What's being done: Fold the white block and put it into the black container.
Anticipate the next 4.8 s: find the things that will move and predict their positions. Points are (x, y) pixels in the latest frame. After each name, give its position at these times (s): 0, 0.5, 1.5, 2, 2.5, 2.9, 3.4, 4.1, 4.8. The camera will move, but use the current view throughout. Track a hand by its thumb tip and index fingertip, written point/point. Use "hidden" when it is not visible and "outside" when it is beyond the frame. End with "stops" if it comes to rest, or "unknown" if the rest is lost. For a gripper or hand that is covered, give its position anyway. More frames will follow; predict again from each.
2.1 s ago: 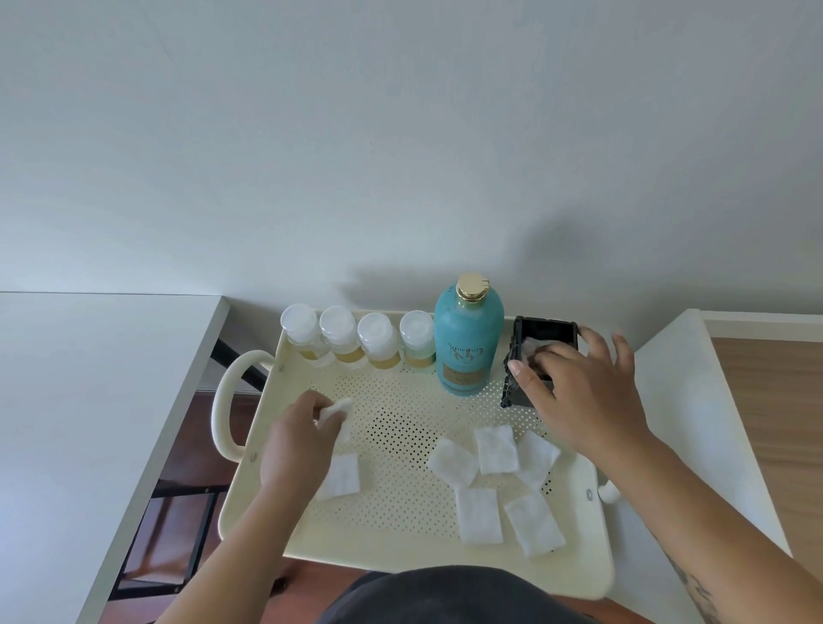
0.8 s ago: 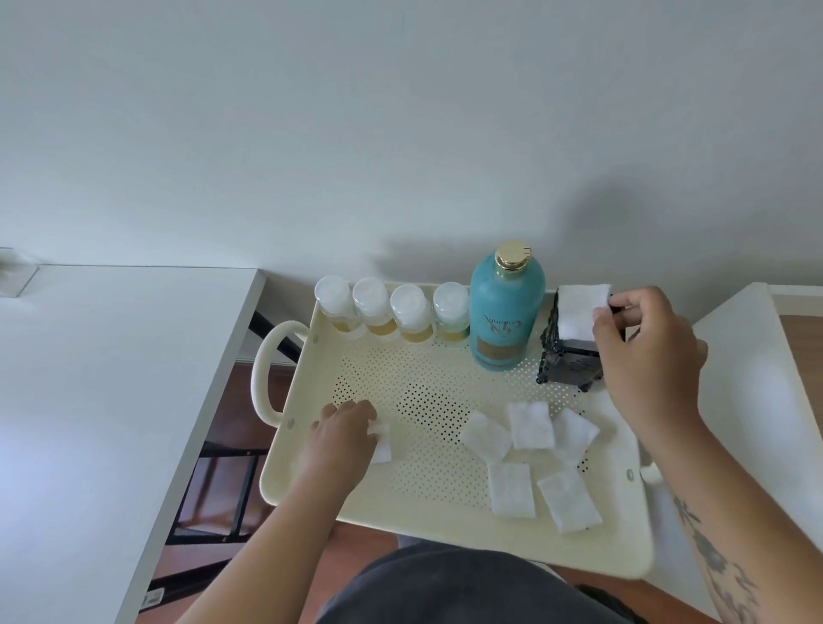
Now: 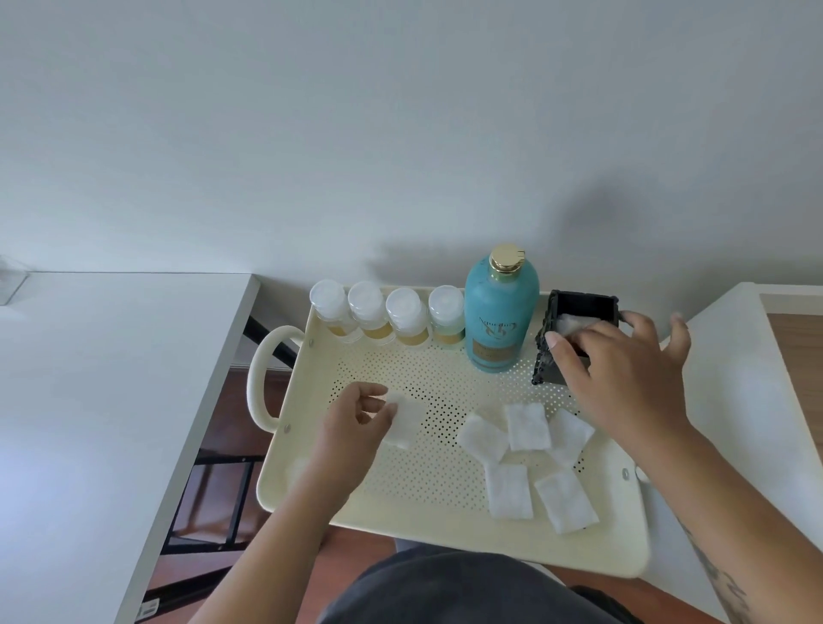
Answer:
white cotton pad: (404, 419) (440, 407) (466, 402) (477, 400) (498, 381) (584, 318) (577, 317) (588, 326) hidden
white cotton pad: hidden (304, 479) hidden hidden (392, 446) (459, 406) (469, 400) (526, 390) (586, 323)
left hand: (391, 403)/(388, 395) (426, 397)/(424, 396) (309, 457)/(320, 453) (316, 467)/(323, 453) (392, 426)/(377, 428) (451, 387)/(440, 396) (460, 384)/(450, 394) (512, 373)/(502, 379) (484, 432)/(485, 411)
right hand: (558, 335)/(569, 363) (454, 409)/(459, 400) (479, 399)/(481, 408) (490, 396)/(492, 404) (514, 376)/(511, 382) (601, 307)/(601, 315) (561, 335)/(577, 337) (525, 394)/(531, 392) (589, 321)/(604, 331)

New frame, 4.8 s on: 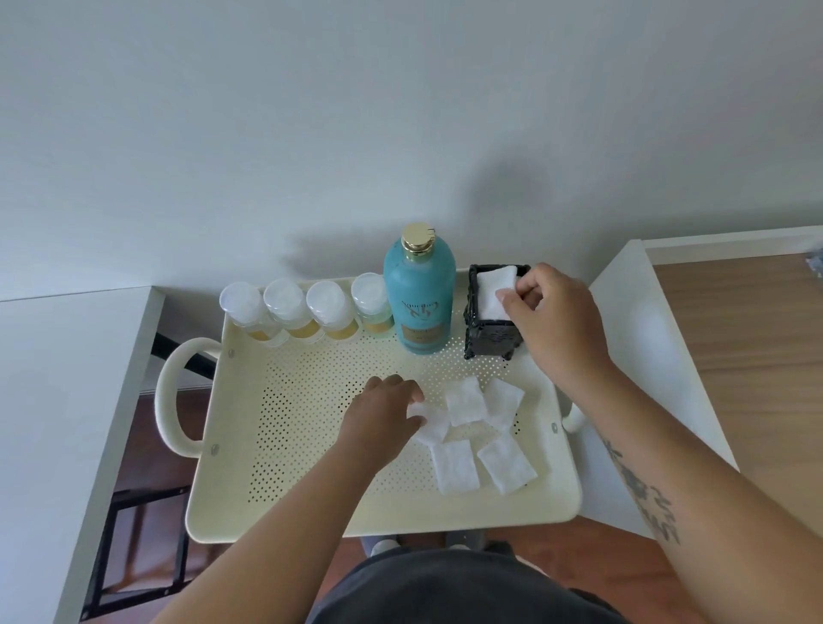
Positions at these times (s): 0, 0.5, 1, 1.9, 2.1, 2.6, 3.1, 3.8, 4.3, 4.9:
white cotton pad: (428, 422) (424, 411) (406, 386) (500, 299) (498, 297) (496, 294) (497, 294) hidden hidden hidden
white cotton pad: (454, 466) (454, 466) (434, 409) (446, 441) (446, 440) (441, 431) (435, 395) (501, 296) (495, 291) (497, 290)
white cotton pad: (464, 400) (464, 400) (464, 400) (464, 400) (464, 400) (464, 400) (464, 400) (464, 400) (463, 391) (456, 416)
left hand: (424, 413)/(423, 393) (417, 406)/(412, 399) (392, 380)/(392, 382) (431, 421)/(429, 406) (434, 432)/(431, 412) (426, 428)/(421, 421) (427, 402)/(430, 404) (448, 388)/(442, 379) (453, 408)/(455, 376) (447, 411)/(447, 382)
right hand: (504, 291)/(520, 298) (483, 316)/(494, 314) (489, 319)/(499, 314) (523, 277)/(512, 279) (515, 269)/(506, 276) (505, 309)/(502, 315) (486, 316)/(495, 318) (517, 283)/(518, 289) (512, 288)/(510, 283) (497, 304)/(496, 295)

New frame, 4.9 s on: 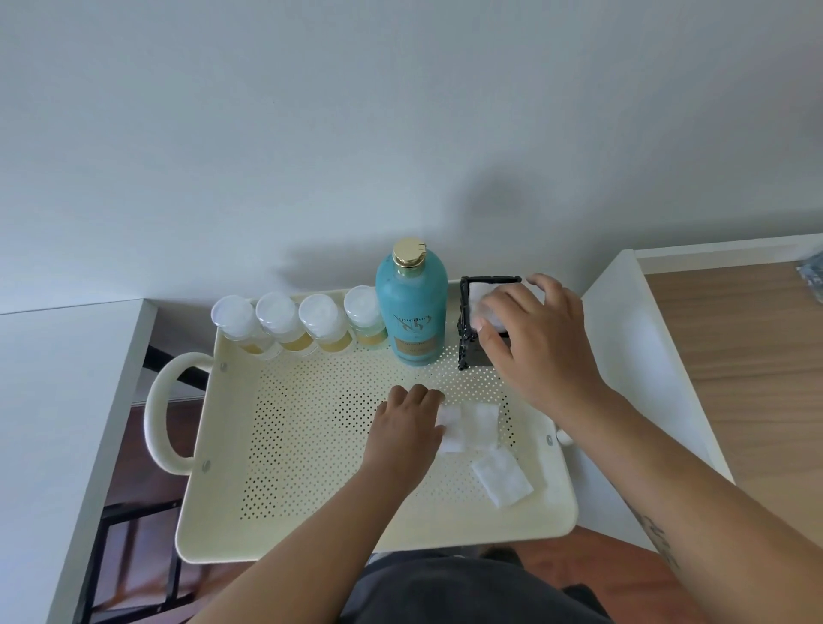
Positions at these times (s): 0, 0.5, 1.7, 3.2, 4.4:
white cotton pad: (450, 428) (434, 418) (499, 299) (497, 288) hidden
white cotton pad: (481, 425) (481, 425) (483, 417) (507, 325) (494, 303)
left hand: (442, 423)/(441, 394) (428, 419)/(423, 408) (468, 403)/(454, 398) (476, 407)/(474, 396) (477, 455)/(473, 451)
right hand: (489, 317)/(489, 308) (477, 324)/(482, 317) (506, 295)/(524, 282) (518, 305)/(516, 303) (487, 323)/(488, 320)

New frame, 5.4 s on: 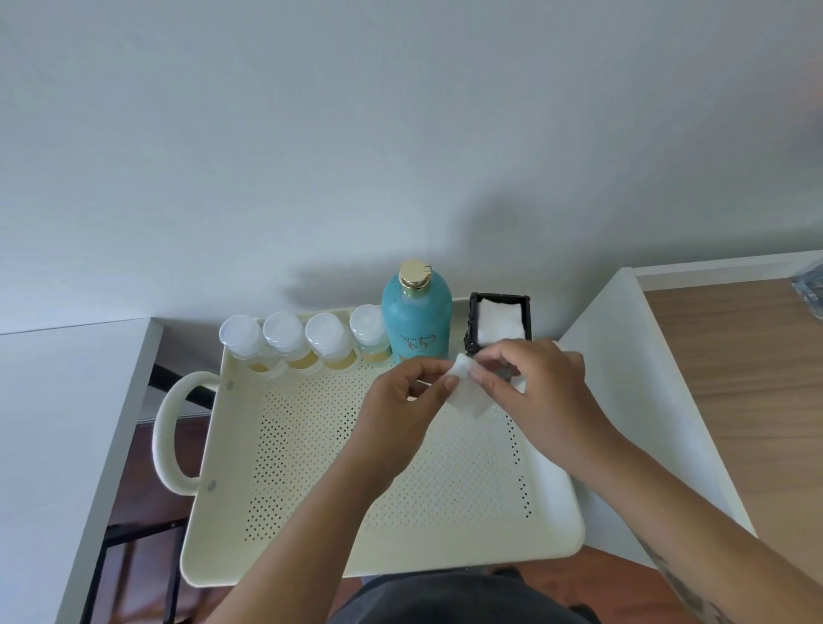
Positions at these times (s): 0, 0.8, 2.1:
white cotton pad: (469, 386) (498, 315) (485, 316)
left hand: (451, 375)/(459, 366) (370, 434)/(348, 407) (354, 437)/(321, 402)
right hand: (471, 368)/(473, 365) (520, 306)/(524, 309) (495, 354)/(485, 341)

